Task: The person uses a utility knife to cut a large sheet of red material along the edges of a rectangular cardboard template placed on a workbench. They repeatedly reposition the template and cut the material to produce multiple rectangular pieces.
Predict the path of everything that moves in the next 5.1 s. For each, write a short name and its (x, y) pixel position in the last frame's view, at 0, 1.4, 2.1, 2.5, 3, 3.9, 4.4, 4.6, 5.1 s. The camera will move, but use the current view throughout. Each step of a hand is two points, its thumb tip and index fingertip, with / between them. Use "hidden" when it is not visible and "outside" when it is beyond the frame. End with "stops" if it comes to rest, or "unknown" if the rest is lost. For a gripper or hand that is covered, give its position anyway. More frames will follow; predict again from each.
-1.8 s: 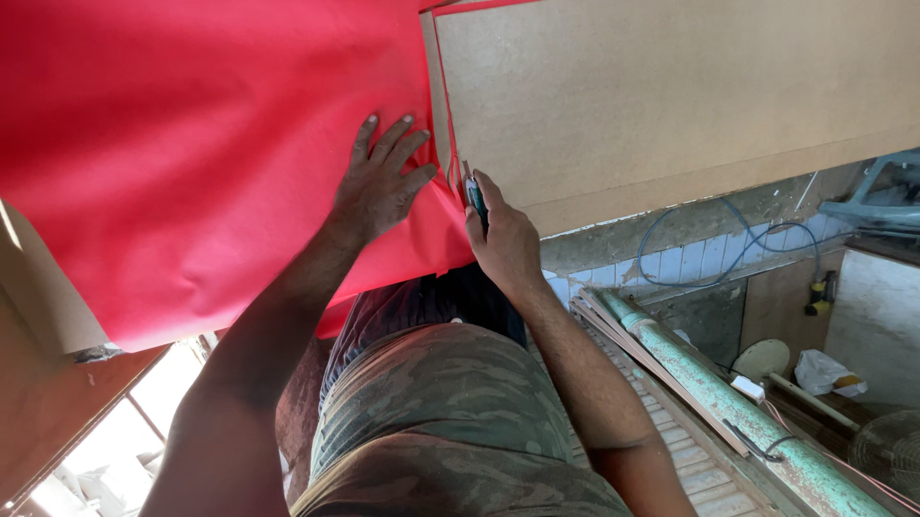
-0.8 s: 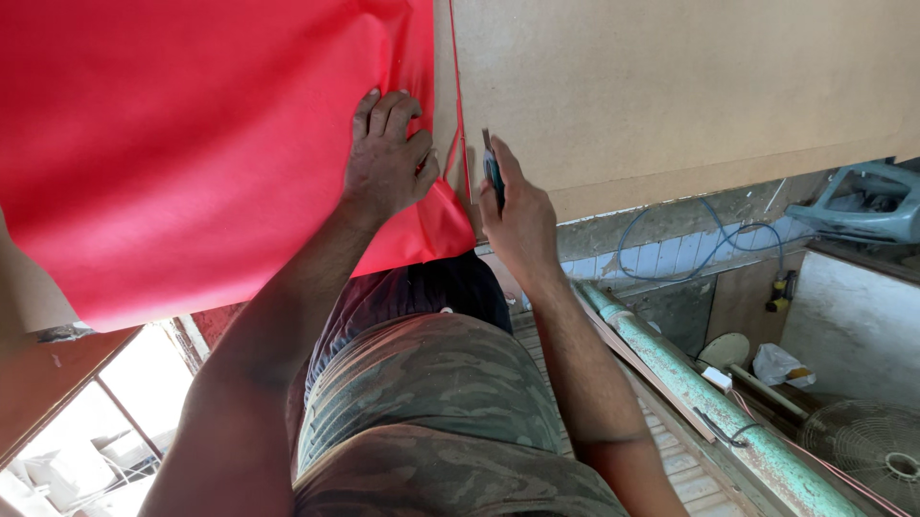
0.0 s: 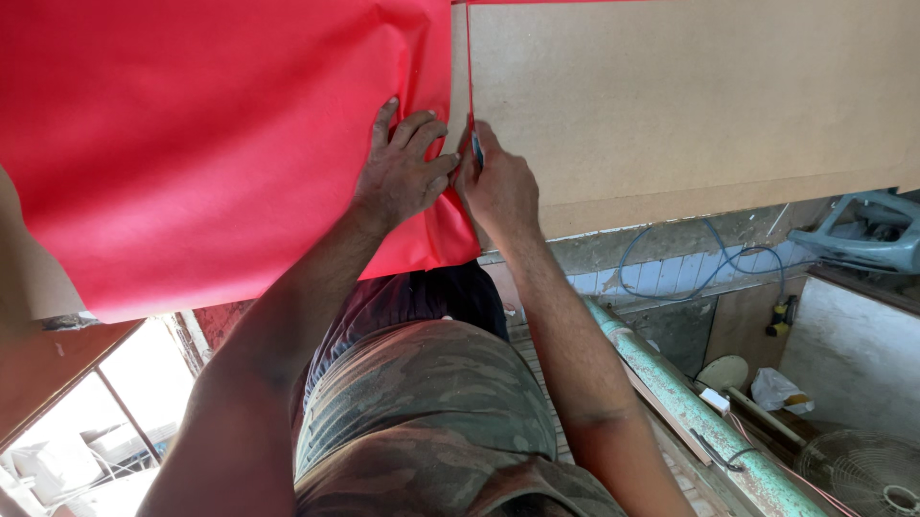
teal utility knife: (477, 149) (498, 239) (653, 258) (850, 163) outside stops
rectangular cardboard template: (697, 95) (697, 95) (697, 95) (702, 86) (721, 92) (689, 94) (767, 88) (759, 93) (755, 64)
large red sheet with rolled end: (223, 151) (190, 154) outside stops
rectangular red piece: outside outside outside outside outside outside (797, 79) (842, 67) outside
thin red scrap strip: (470, 101) (451, 167) (548, 216) (538, 165) (522, 177) stops
left hand: (446, 178)/(448, 167) (425, 200)/(418, 189) (492, 240)/(488, 196) (496, 188)/(467, 161) (484, 153)/(443, 144) (492, 152)/(453, 163) (788, 101)/(749, 89) (787, 79)/(765, 57) (822, 63)/(767, 46)
right hand: (468, 157)/(479, 126) (489, 255)/(496, 215) (648, 270)/(671, 249) (877, 160)/(908, 152) (872, 127)/(895, 122) outside (849, 145)/(859, 111) outside outside

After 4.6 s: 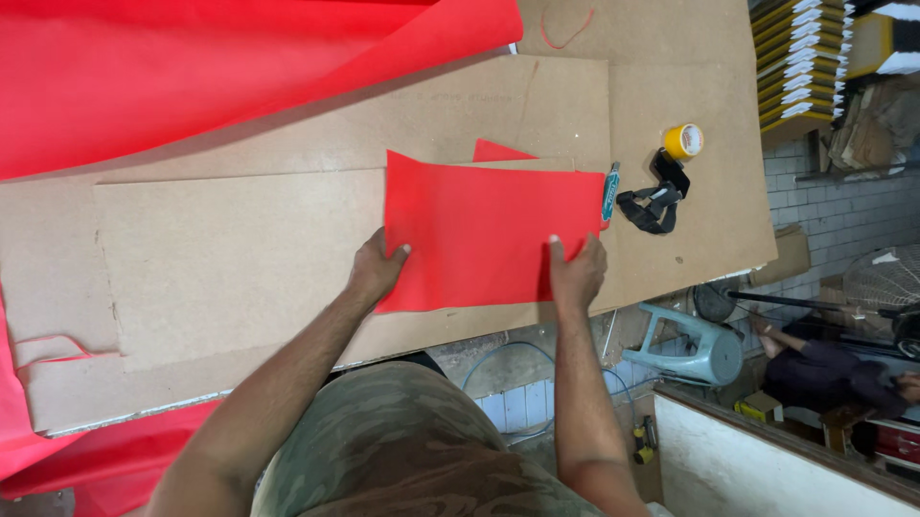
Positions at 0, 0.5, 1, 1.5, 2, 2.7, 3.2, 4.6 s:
rectangular cardboard template: (345, 261) (311, 241) stops
large red sheet with rolled end: (144, 79) (144, 79) (144, 79) (144, 79) (144, 79) (144, 79) outside outside
rectangular red piece: (493, 234) (580, 217) (476, 121) outside outside hidden hidden hidden
left hand: (406, 247)/(396, 229) (414, 236)/(389, 222) (359, 172)/(345, 139) outside outside (85, 416)/outside (107, 421)/outside unknown
right hand: (550, 240)/(581, 233) (674, 258)/(671, 264) (338, 260)/(347, 220) (328, 310)/(337, 269) (339, 292)/(354, 257) (199, 329)/(194, 275) (323, 362)/(318, 320) (111, 500)/(113, 480)

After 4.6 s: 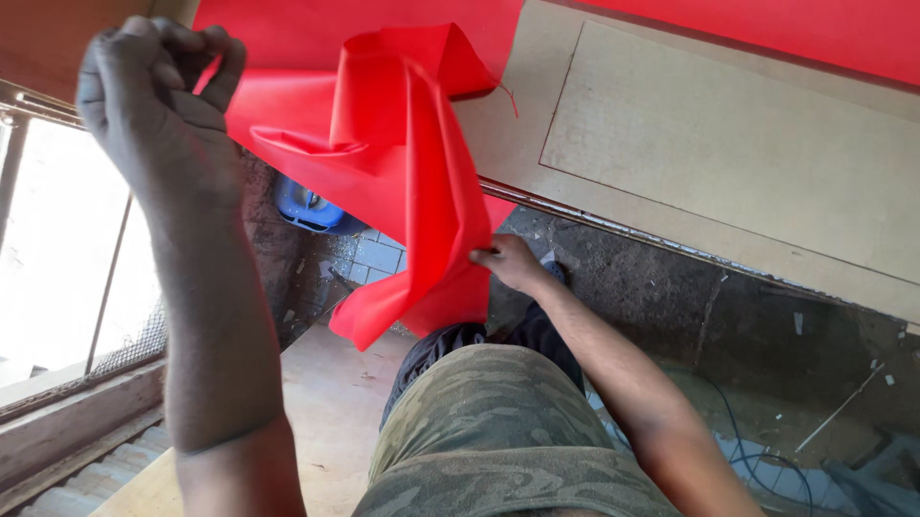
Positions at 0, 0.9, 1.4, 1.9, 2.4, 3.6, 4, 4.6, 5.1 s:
large red sheet with rolled end: (395, 158) (376, 87) (473, 99) (661, 132) (605, 115) (609, 108) (594, 100) (640, 57) (690, 82)
left hand: (158, 28)/(190, 72) outside outside outside outside outside outside (649, 152)/(632, 93) (645, 135)/(614, 87)
right hand: (467, 255)/(465, 245) (656, 353)/(651, 336) (693, 244)/(735, 208) outside (702, 174)/(770, 154) (692, 190)/(753, 175) (704, 134)/(752, 117) (761, 52)/(806, 17) (832, 189)/(862, 160)

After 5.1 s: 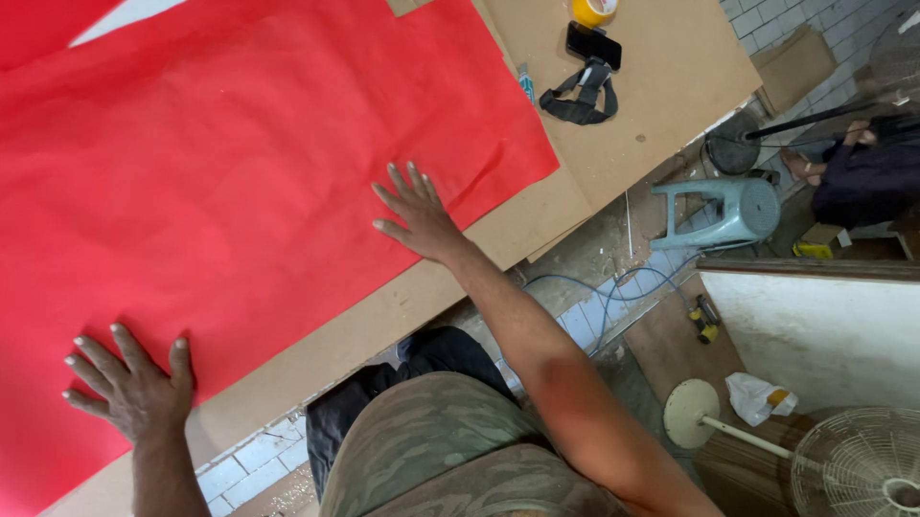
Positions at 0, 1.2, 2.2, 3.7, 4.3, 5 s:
rectangular cardboard template: (395, 141) (395, 141) (395, 141) (702, 230) (511, 239) (260, 250)
large red sheet with rolled end: (216, 201) (52, 165) (89, 167) (169, 209) (109, 114) (109, 114)
left hand: (184, 343)/(110, 330) (136, 276)/(127, 280) (183, 292)/(176, 295) (263, 348)/(267, 309) (307, 316)/(293, 286) (77, 443)/(81, 427)
right hand: (375, 228)/(375, 182) (424, 176)/(448, 142) (470, 277)/(477, 279) (827, 297)/(869, 280) unknown

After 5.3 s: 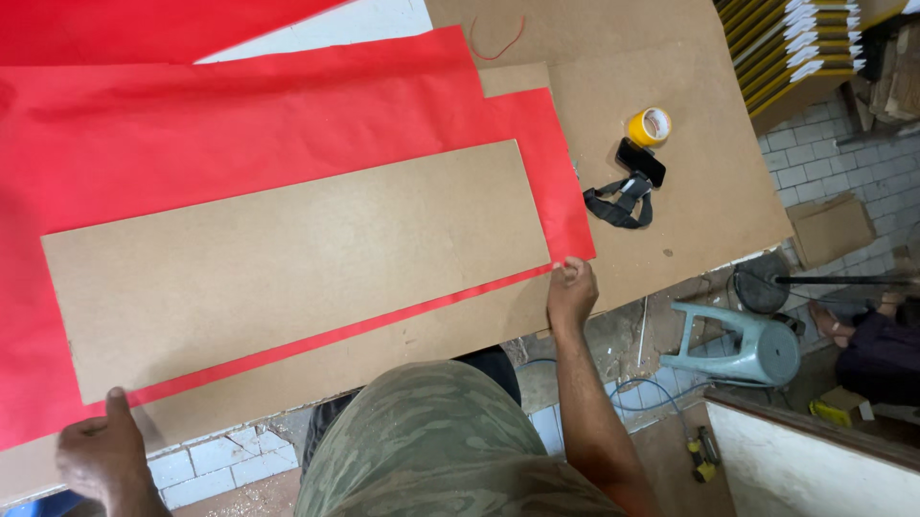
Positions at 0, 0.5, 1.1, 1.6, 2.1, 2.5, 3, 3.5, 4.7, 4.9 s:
teal utility knife: (564, 200) (564, 200) (564, 200) (564, 200) (564, 200) (564, 200) (564, 200) (564, 200) (580, 177) (600, 177)
rectangular cardboard template: (305, 266) (328, 262) (247, 287) (248, 282) (253, 284) (301, 270) (304, 272) (247, 296) stops
large red sheet with rolled end: (230, 136) (164, 152) (205, 153) (279, 150) stops
left hand: (118, 396)/(106, 422) outside outside (66, 405)/outside unknown
right hand: (555, 266)/(565, 260) (529, 260)/(545, 241) (496, 298)/(503, 261) (492, 295)/(495, 266) (493, 292)/(493, 266) (494, 292)/(495, 270) (493, 294)/(494, 273) (494, 292)/(494, 269) (577, 185)/(591, 169) (596, 174)/(591, 171)

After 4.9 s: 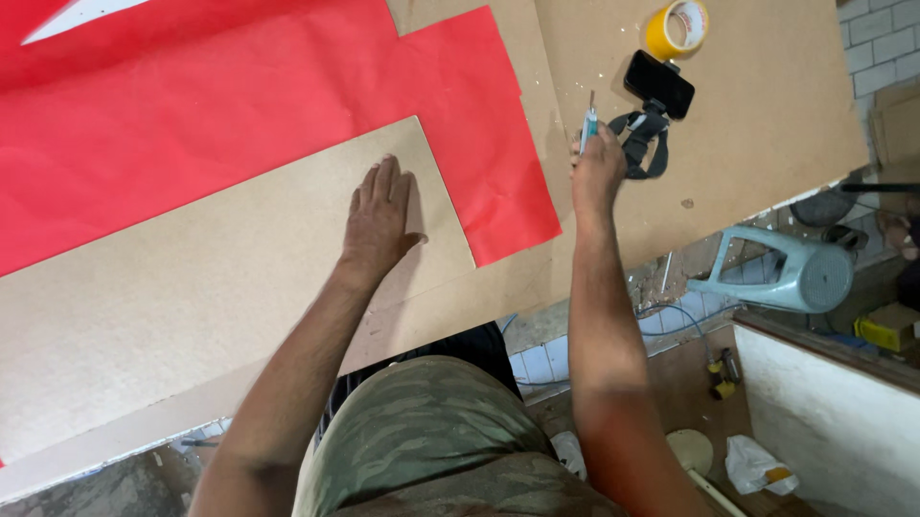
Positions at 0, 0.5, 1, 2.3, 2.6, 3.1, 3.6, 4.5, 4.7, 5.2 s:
teal utility knife: (589, 131) (437, 145) (430, 142) (429, 144) (444, 178) (495, 302) (465, 263) outside outside outside
left hand: (420, 243)/(401, 173) (417, 235)/(400, 143) (416, 235)/(399, 144) (416, 237)/(396, 152) (416, 243)/(397, 153) (416, 245)/(399, 154) (277, 264)/(202, 238) (69, 330)/outside stops
right hand: (581, 132)/(576, 125) (430, 145)/(434, 117) (423, 142)/(421, 112) (421, 148)/(417, 115) (438, 183)/(434, 150) (487, 304)/(483, 275) (439, 262)/(445, 228) outside outside outside

